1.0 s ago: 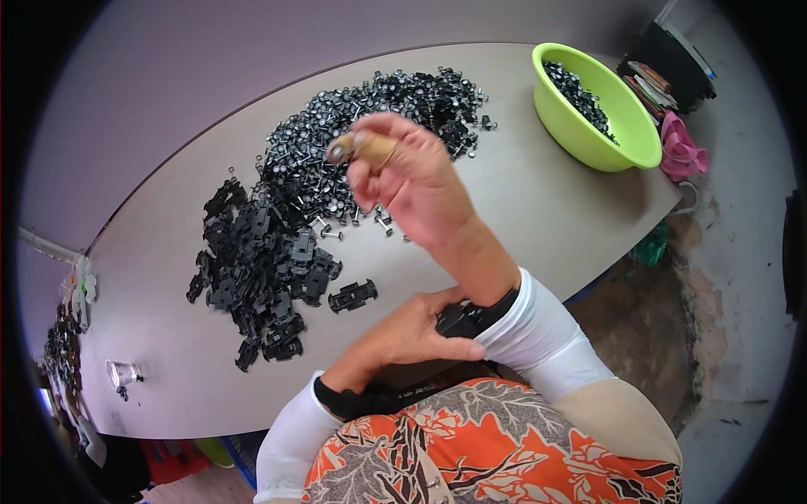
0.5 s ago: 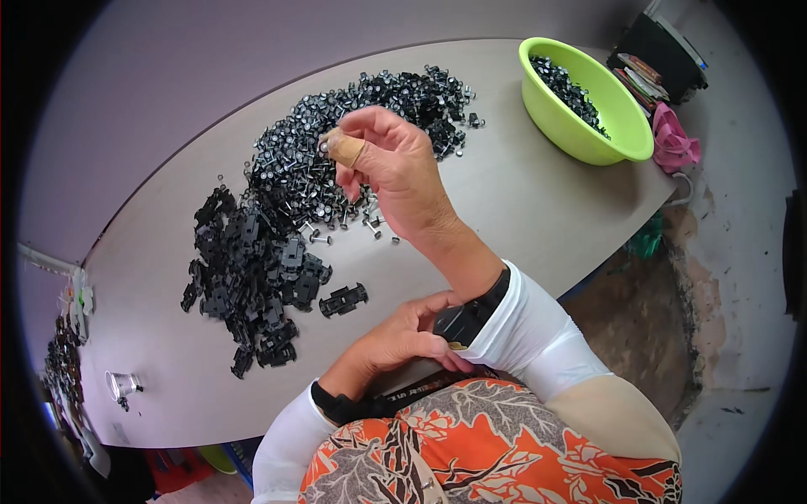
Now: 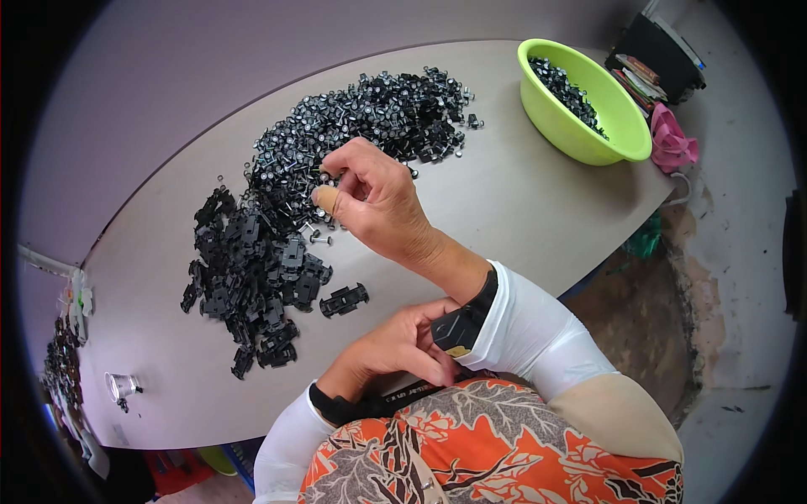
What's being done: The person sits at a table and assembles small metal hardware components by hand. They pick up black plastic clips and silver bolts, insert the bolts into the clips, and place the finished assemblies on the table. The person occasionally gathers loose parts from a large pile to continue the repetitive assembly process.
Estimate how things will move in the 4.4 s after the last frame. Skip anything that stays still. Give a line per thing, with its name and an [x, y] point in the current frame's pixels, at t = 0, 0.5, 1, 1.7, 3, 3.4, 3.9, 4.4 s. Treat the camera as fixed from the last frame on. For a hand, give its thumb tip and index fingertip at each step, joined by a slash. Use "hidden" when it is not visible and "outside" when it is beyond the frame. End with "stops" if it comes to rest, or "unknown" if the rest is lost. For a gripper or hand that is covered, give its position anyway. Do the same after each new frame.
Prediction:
black plastic clip: [343, 300] [343, 300] [343, 300] [364, 299] [377, 298] [380, 296] [391, 297] [372, 310]
silver double-headed pin: [322, 184] [332, 174] [313, 182] [376, 295] [385, 296] [391, 295] [404, 294] hidden
silver double-headed pin: hidden hidden hidden hidden hidden [462, 150] [471, 161] [383, 305]
left hand: [446, 378]/[473, 326] [463, 329]/[471, 306] [424, 314]/[433, 288] [372, 293]/[355, 287] [362, 282]/[373, 286] [369, 285]/[378, 280] [373, 294]/[388, 281] [358, 296]/[377, 297]
right hand: [321, 196]/[327, 176] [340, 164]/[339, 161] [335, 167]/[329, 163] [389, 303]/[374, 284] [388, 298]/[382, 280] [469, 143]/[464, 137] [481, 163]/[477, 158] [396, 308]/[391, 306]

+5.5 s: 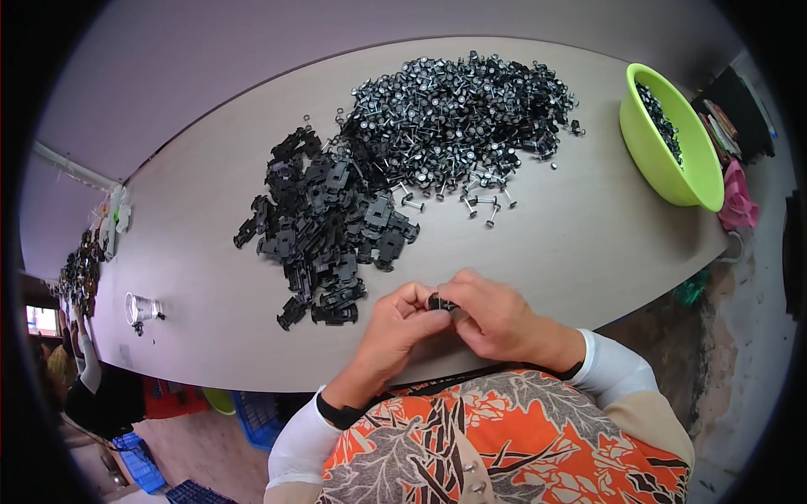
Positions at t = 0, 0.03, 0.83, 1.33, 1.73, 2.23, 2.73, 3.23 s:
black plastic clip: [440, 305] [443, 303] [401, 332] [254, 412] hidden hidden hidden hidden
silver double-headed pin: [441, 301] [443, 299] [420, 333] hidden hidden hidden hidden hidden
black plastic clip: hidden hidden [390, 247] [387, 247] [388, 279] [440, 255] [443, 258] [448, 260]
silver double-headed pin: [484, 200] [484, 200] [484, 200] [484, 200] [484, 200] [478, 202] [454, 249] [460, 260]
left hand: [442, 305]/[432, 310] [437, 303]/[432, 309] [411, 335]/[390, 329] [254, 412]/[247, 414] [370, 322]/[369, 309] [447, 272]/[449, 248] [447, 263]/[442, 236] [448, 261]/[446, 254]
right hand: [455, 314]/[435, 290] [456, 312]/[438, 289] [455, 314]/[432, 300] [396, 264]/[383, 217] [440, 255]/[427, 249] [493, 223]/[490, 207] [468, 265]/[454, 239] [470, 268]/[452, 243]

